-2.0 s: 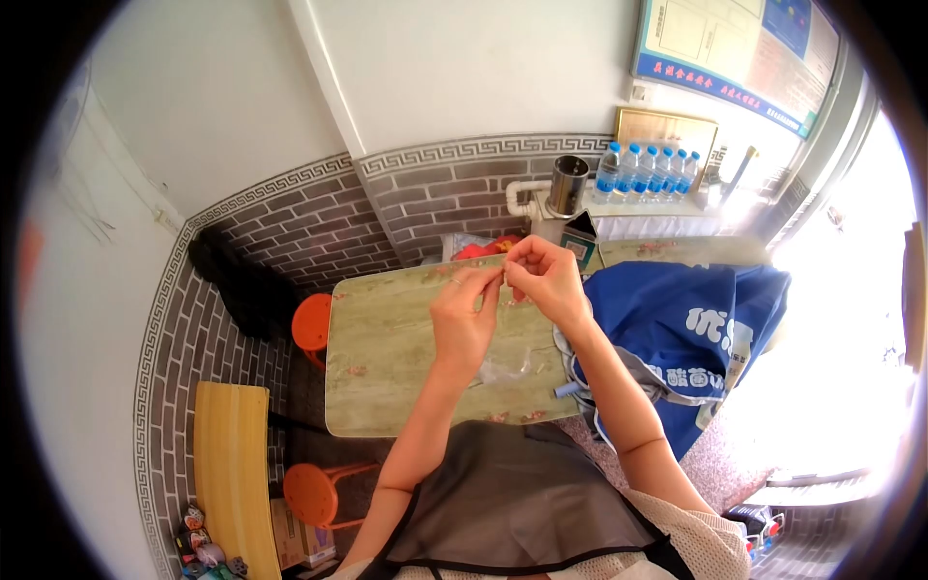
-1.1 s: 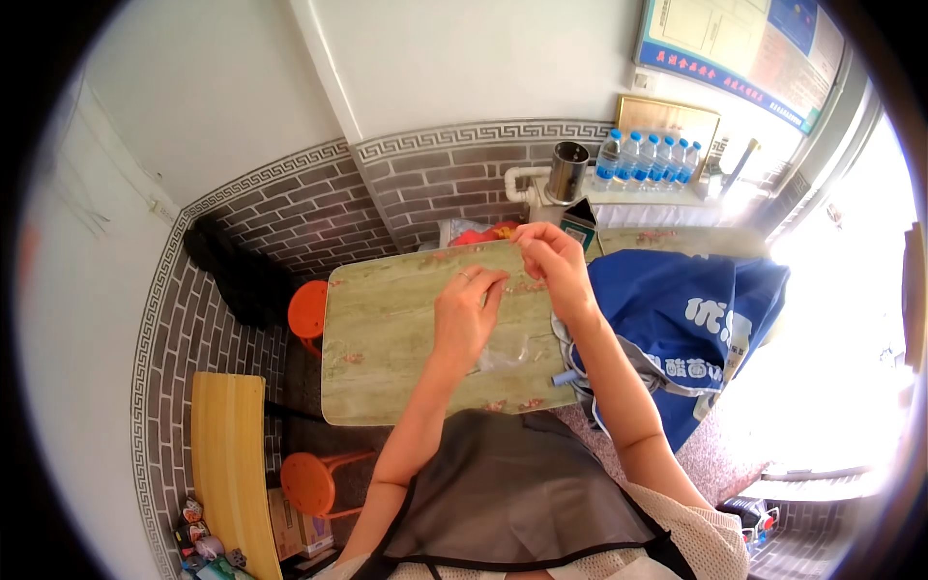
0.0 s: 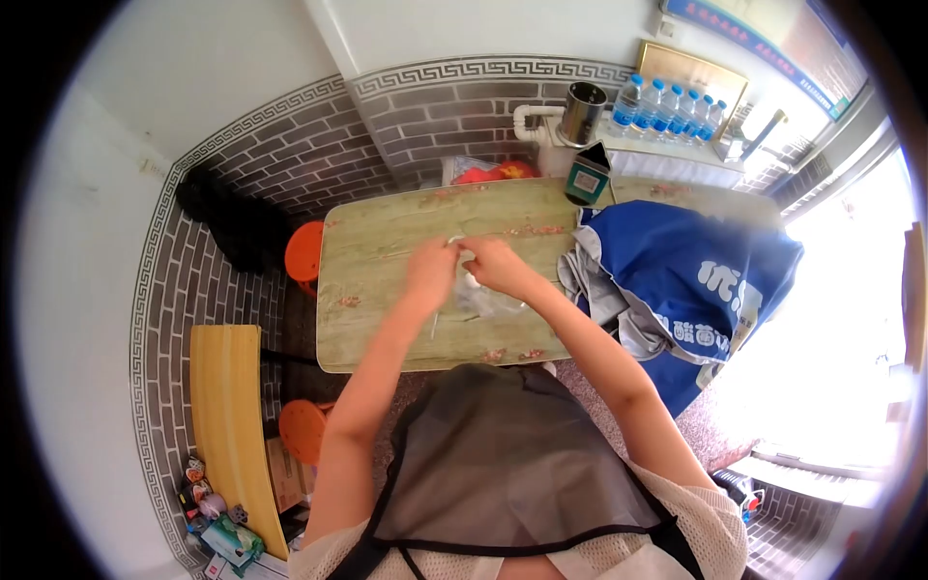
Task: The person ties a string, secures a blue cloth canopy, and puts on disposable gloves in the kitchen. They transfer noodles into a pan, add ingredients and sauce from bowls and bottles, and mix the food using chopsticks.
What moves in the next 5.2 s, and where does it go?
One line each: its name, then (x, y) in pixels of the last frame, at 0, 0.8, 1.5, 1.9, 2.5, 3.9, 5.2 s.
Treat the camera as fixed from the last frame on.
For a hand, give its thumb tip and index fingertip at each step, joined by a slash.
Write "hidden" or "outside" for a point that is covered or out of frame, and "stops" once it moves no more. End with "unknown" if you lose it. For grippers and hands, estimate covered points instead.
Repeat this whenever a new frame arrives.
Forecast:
white thread spool: hidden hidden (473, 261) (466, 254) (493, 272) (469, 294) (490, 270)
length of white thread with needle: hidden hidden (536, 201) (547, 193) (551, 143) (516, 277) (556, 220)
left hand: (454, 260)/(453, 256) (479, 280)/(482, 279) (480, 263)/(484, 248) (465, 242)/(471, 237) (504, 251)/(509, 241) (498, 267)/(509, 276) (514, 268)/(513, 251)
right hand: (471, 262)/(462, 246) (503, 224)/(497, 228) (574, 111)/(556, 114) outside unknown

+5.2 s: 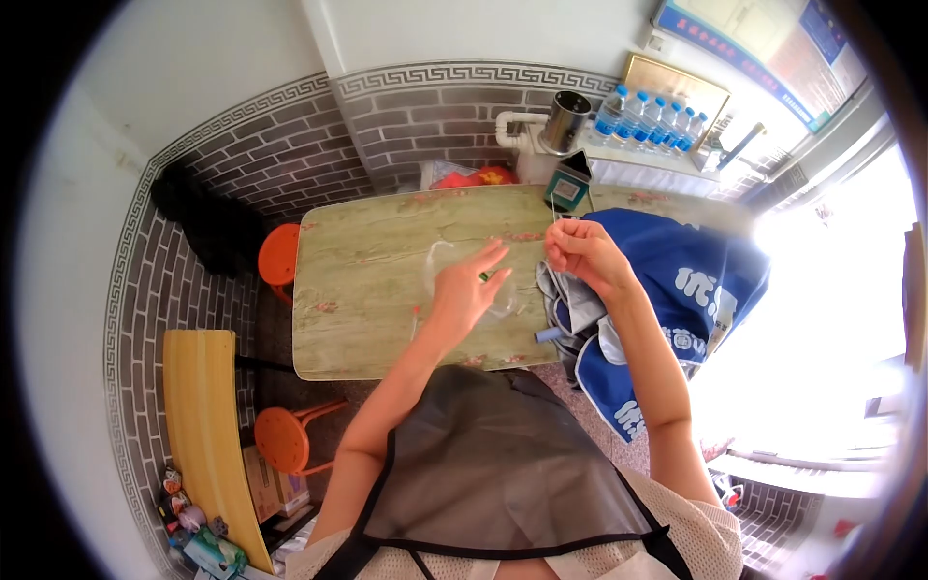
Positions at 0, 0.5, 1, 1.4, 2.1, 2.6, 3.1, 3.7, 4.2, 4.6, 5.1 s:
white thread spool: (481, 277) (469, 263) (375, 302) (374, 309) (438, 316) (437, 309) (440, 312) (412, 354) (364, 429) (468, 280) (450, 285)
length of white thread with needle: (550, 229) (533, 240) (573, 241) (577, 259) (470, 287) (490, 275) (522, 260) (629, 396) (654, 333) (648, 319) (592, 255)
left hand: (505, 276)/(504, 258) (500, 259)/(502, 258) (382, 273)/(387, 272) (382, 282)/(384, 282) (455, 275)/(453, 283) (442, 279)/(445, 289) (435, 296)/(444, 299) outside (376, 430)/(414, 411) (475, 285)/(466, 272) (578, 266)/(582, 256)
right hand: (555, 230)/(554, 245) (581, 217)/(571, 227) (714, 219)/(703, 214) (721, 236)/(713, 231) (488, 281)/(485, 292) (515, 255)/(515, 273) (569, 213)/(565, 231) (874, 428)/(837, 447) (850, 410)/(836, 417) (700, 286)/(693, 298) (604, 254)/(606, 269)

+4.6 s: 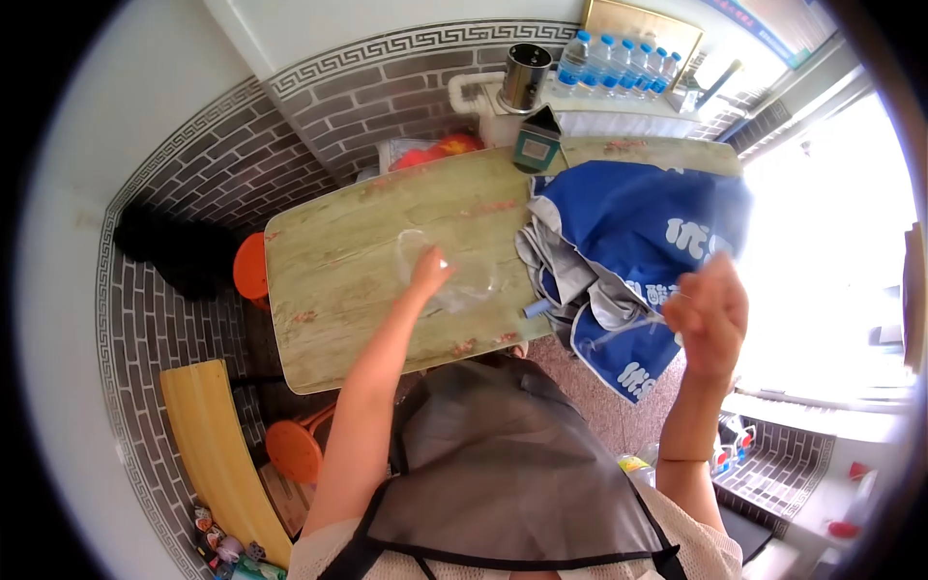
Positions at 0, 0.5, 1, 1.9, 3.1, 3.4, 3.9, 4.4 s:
white thread spool: (442, 265) (424, 275) stops
length of white thread with needle: (645, 326) (572, 240) (590, 258) (574, 227) (579, 239) (579, 243) (559, 220) (544, 247)
left hand: (451, 269)/(439, 257) (556, 254)/(560, 240) (561, 261)/(564, 259) (541, 243)/(546, 243) (539, 258)/(548, 261) (541, 269)/(548, 269) (375, 281)/(371, 284) (279, 283)/(272, 275)
right hand: (707, 284)/(699, 297) (586, 241)/(591, 258) (597, 207)/(599, 230) (601, 169)/(600, 196) (602, 154)/(605, 187) (604, 155)/(608, 186) (669, 178)/(656, 181) (683, 241)/(678, 238)

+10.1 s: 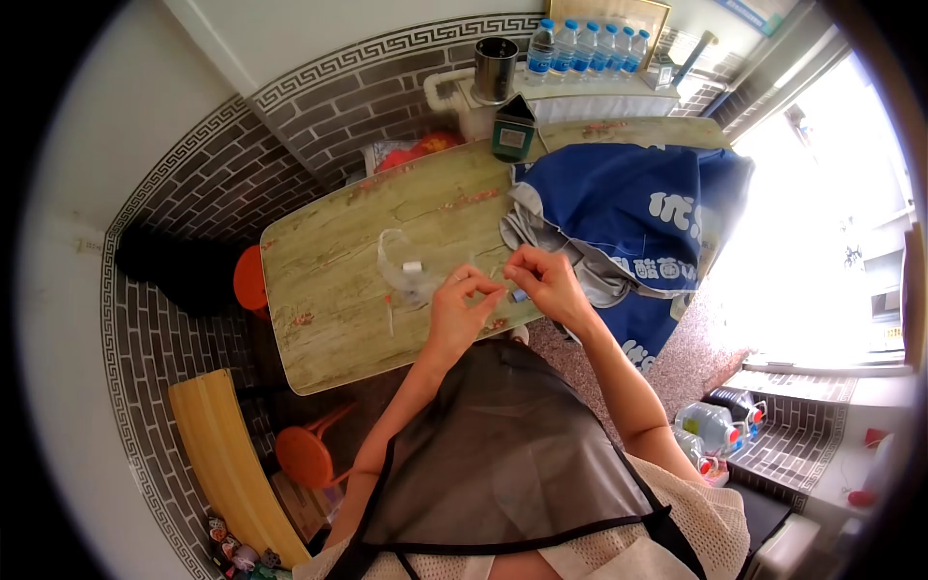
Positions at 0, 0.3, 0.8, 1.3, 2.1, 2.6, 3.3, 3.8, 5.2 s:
length of white thread with needle: (500, 278) (501, 280) (493, 273) (498, 275) (541, 227) (614, 231) (470, 249) (363, 244) hidden
thin tube with orange cap: (390, 315) (390, 315) (390, 315) (390, 315) (390, 315) (390, 315) (390, 315) (390, 315) (369, 283)
left hand: (501, 295)/(497, 290) (500, 295)/(494, 293) (480, 277)/(478, 271) (485, 290)/(484, 281) (429, 236)/(431, 239) (371, 234)/(376, 238) (239, 344)/(242, 342) (262, 311)/(263, 314) (400, 312)/(394, 278)
right hand: (511, 272)/(514, 273) (508, 274)/(511, 275) (504, 286)/(506, 289) (516, 277)/(519, 281) (621, 225)/(625, 228) (747, 232)/(751, 237) (623, 190)/(625, 189) (455, 194)/(456, 194) (451, 280)/(441, 266)

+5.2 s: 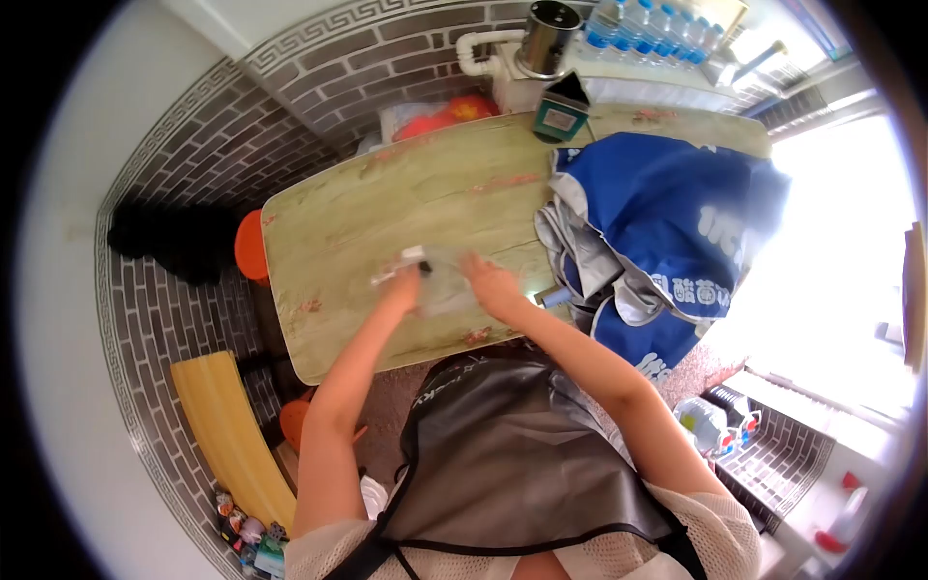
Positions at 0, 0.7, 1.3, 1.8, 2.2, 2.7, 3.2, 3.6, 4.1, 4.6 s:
clear plastic bag: (439, 283) (403, 265) stops
thin tube with orange cap: (384, 277) (428, 280) (474, 284) stops
left hand: (418, 313)/(413, 273) (502, 278)/(498, 253) (550, 305)/(546, 299) (662, 302)/(663, 302) (612, 327)/(612, 320) (618, 325)/(619, 317) (635, 329)/(637, 316) (640, 323)/(641, 316) (619, 324)/(621, 316) (630, 326)/(632, 318)
right hand: (479, 285)/(469, 268) (642, 205)/(642, 205) (626, 360)/(633, 355) (666, 357)/(674, 348) (728, 330)/(727, 326) (734, 325)/(734, 320) (744, 302)/(746, 293) (718, 313)/(733, 291) (720, 305)/(720, 299) (639, 360)/(645, 332)

